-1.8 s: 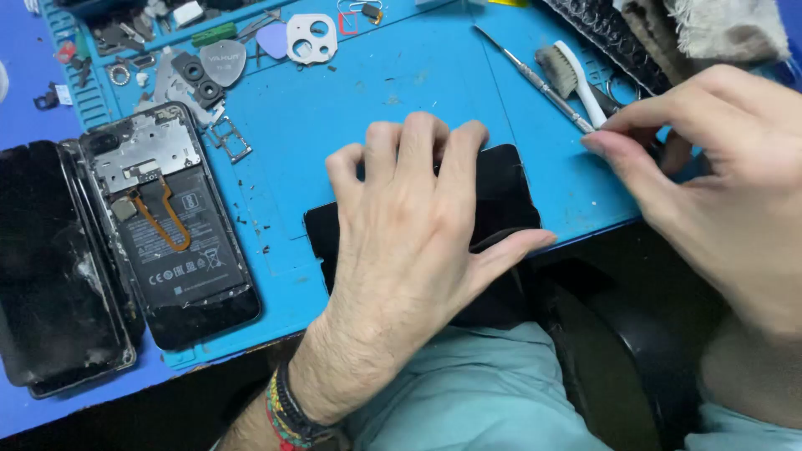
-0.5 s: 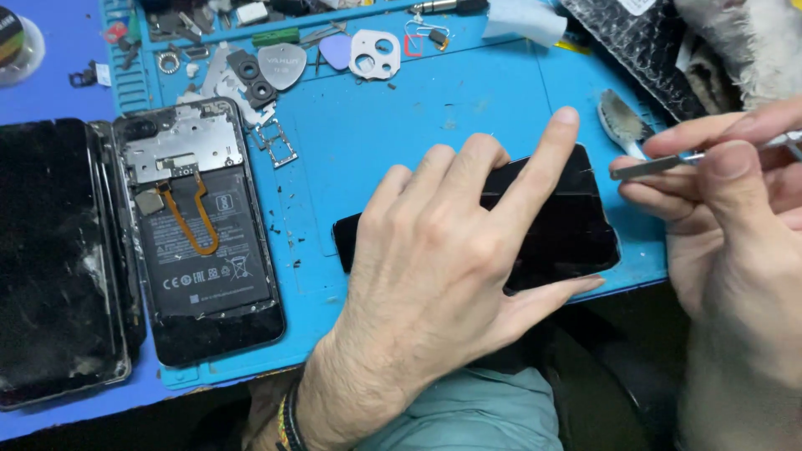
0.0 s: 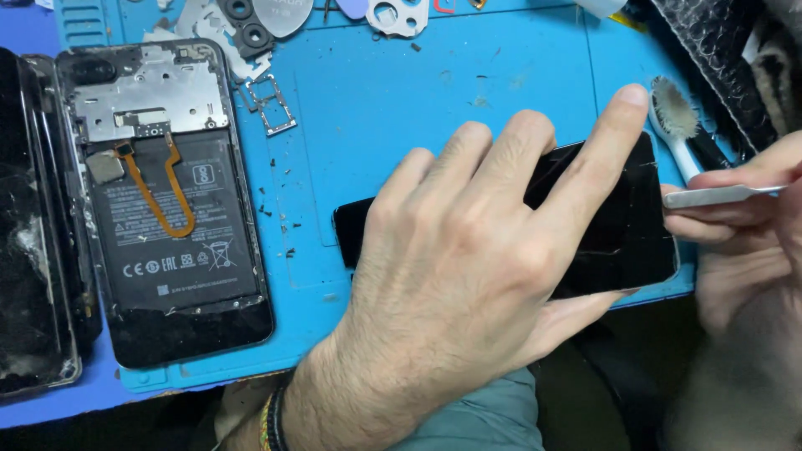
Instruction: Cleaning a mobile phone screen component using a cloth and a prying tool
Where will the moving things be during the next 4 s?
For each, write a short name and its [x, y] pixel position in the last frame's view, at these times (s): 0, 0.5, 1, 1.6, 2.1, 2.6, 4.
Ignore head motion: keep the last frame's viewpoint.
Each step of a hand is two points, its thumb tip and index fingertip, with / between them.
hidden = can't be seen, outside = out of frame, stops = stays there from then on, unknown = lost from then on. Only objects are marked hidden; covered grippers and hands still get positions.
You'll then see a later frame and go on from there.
left hand: [630, 293]/[629, 93] [637, 292]/[621, 96] [629, 304]/[624, 105] [629, 304]/[634, 109] [627, 303]/[631, 107] [631, 308]/[633, 114] [627, 313]/[623, 118]

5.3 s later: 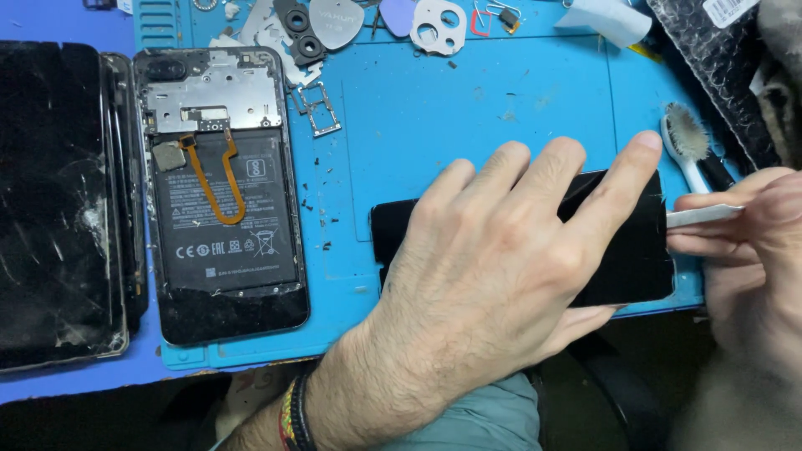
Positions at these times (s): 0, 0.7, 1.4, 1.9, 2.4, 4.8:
black phone screen: [524, 241] [519, 239] [508, 238] [509, 239] [518, 235] [531, 224]
double-ended metal pry spatula: [734, 212] [722, 227] [783, 272] [659, 368] [776, 433] hidden
left hand: [623, 316]/[644, 140] [614, 308]/[630, 131] [593, 297]/[623, 134] [609, 287]/[631, 138] [621, 305]/[645, 139] [676, 238]/[620, 140]
right hand: [767, 182]/[719, 191] [756, 201]/[732, 197] [770, 303]/[735, 280] [660, 335]/[624, 297] [687, 383]/[695, 361] unknown

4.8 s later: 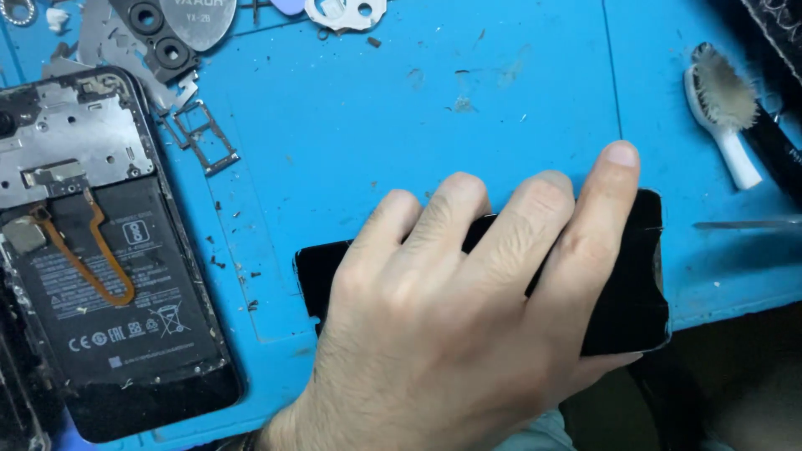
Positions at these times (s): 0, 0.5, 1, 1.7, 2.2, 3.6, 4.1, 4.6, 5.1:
double-ended metal pry spatula: hidden hidden outside outside [773, 186] [738, 199] [730, 206] [748, 196] [746, 201]
left hand: [701, 338]/[617, 149] [695, 372]/[613, 168] [648, 374]/[619, 181] [667, 368]/[585, 158] [684, 370]/[607, 160] [615, 352]/[600, 162] [600, 347]/[600, 174] [637, 355]/[598, 165] [643, 364]/[609, 170]

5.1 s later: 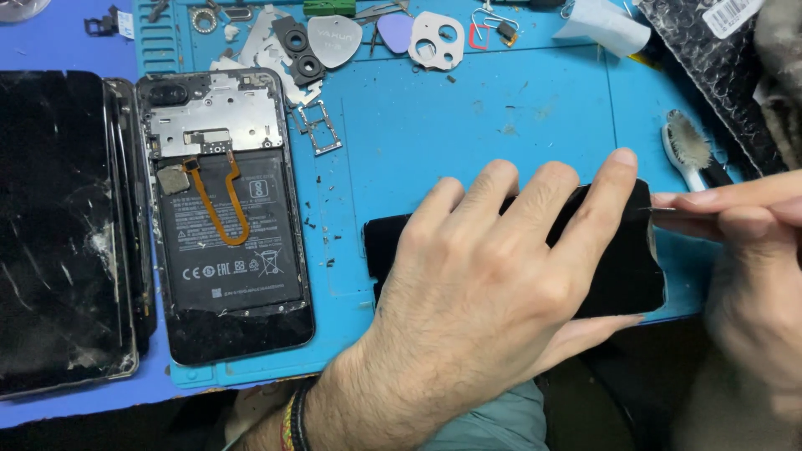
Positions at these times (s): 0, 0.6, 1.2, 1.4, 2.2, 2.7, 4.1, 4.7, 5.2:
black phone screen: [516, 258] [510, 263] [513, 270] [516, 272] [524, 263] [525, 253] [513, 258] [522, 223] [538, 245]
double-ended metal pry spatula: [704, 213] [693, 217] [712, 217] [740, 205] [764, 192] [758, 193] [721, 206] [697, 181] [673, 164]
dirty grey cloth: [782, 63] [782, 63] [782, 63] [782, 63] [782, 63] [782, 63] [782, 63] [782, 63] outside
black bubble wrap pouch: [717, 69] [717, 69] [717, 69] [717, 69] [717, 69] [717, 69] [717, 69] [717, 69] [781, 41]
left hand: [634, 322]/[618, 156] [599, 320]/[612, 164] [604, 337]/[626, 173] [595, 334]/[631, 176] [666, 334]/[640, 172] [654, 309]/[638, 156] [615, 316]/[633, 165] [651, 231]/[613, 106] [639, 248]/[636, 120]
right hand: [753, 199]/[695, 203] [735, 188]/[698, 214] [755, 190]/[731, 186] [743, 182]/[745, 171] outside/[732, 161] [771, 172]/[734, 173] [750, 186]/[698, 189] [744, 220]/[782, 156] [764, 176]/outside

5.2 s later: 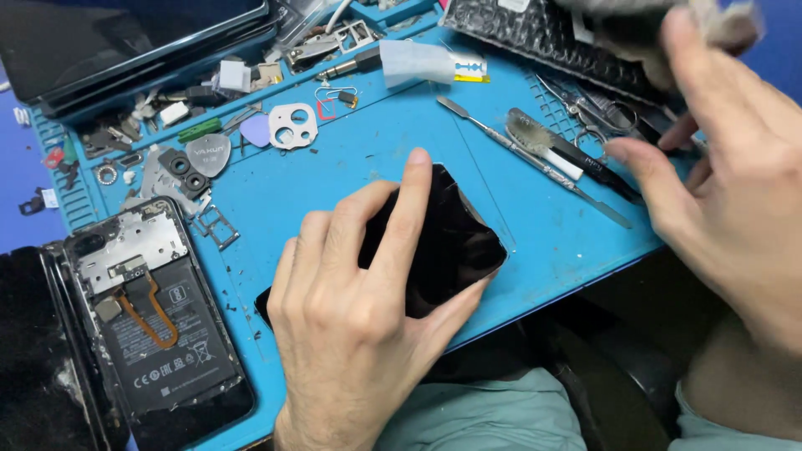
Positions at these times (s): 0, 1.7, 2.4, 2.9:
dirty grey cloth: [670, 28] [628, 21] stops
black bubble wrap pouch: [551, 38] [533, 35] stops
left hand: [487, 248]/[419, 157] [504, 258]/[432, 161] [517, 289]/[427, 178] [517, 284]/[430, 177]
right hand: [611, 138]/[648, 42] [714, 89]/[706, 115] [699, 136]/[632, 137] [645, 119]/[626, 86]

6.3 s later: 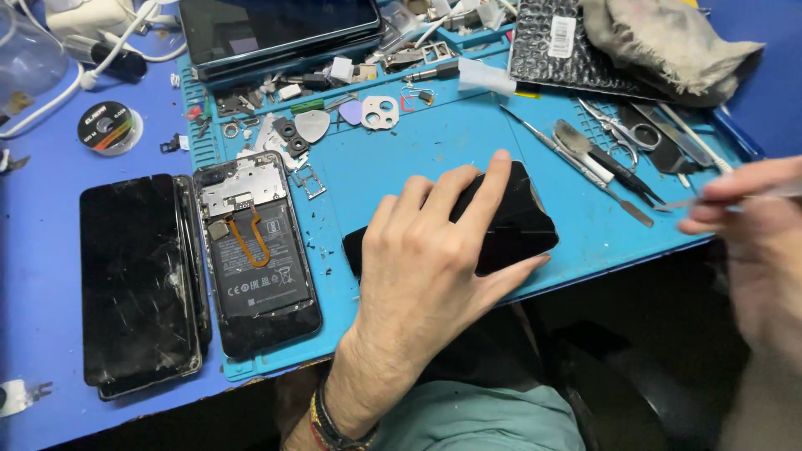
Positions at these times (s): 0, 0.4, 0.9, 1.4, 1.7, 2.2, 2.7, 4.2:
black phone screen: [454, 234] [459, 225] [469, 223] [450, 227] [441, 218] [439, 222] [437, 220] [445, 233]
thin metal blade tool: [727, 198] [624, 172] [636, 194] [656, 192] [652, 193] [653, 193] [674, 194] [668, 194]
left hand: [543, 255]/[499, 158] [551, 230]/[504, 151] [555, 221]/[508, 152] [520, 217]/[498, 153] [479, 209]/[497, 151] [481, 208]/[497, 152] [471, 211]/[495, 151] [491, 175]/[499, 156]
right hand: [774, 225]/[745, 190] [643, 140]/[636, 128] [652, 211]/[610, 178] [678, 201]/[648, 182] [670, 207]/[652, 188] [666, 199]/[654, 189] [687, 210]/[666, 201] [637, 194]/[642, 189]

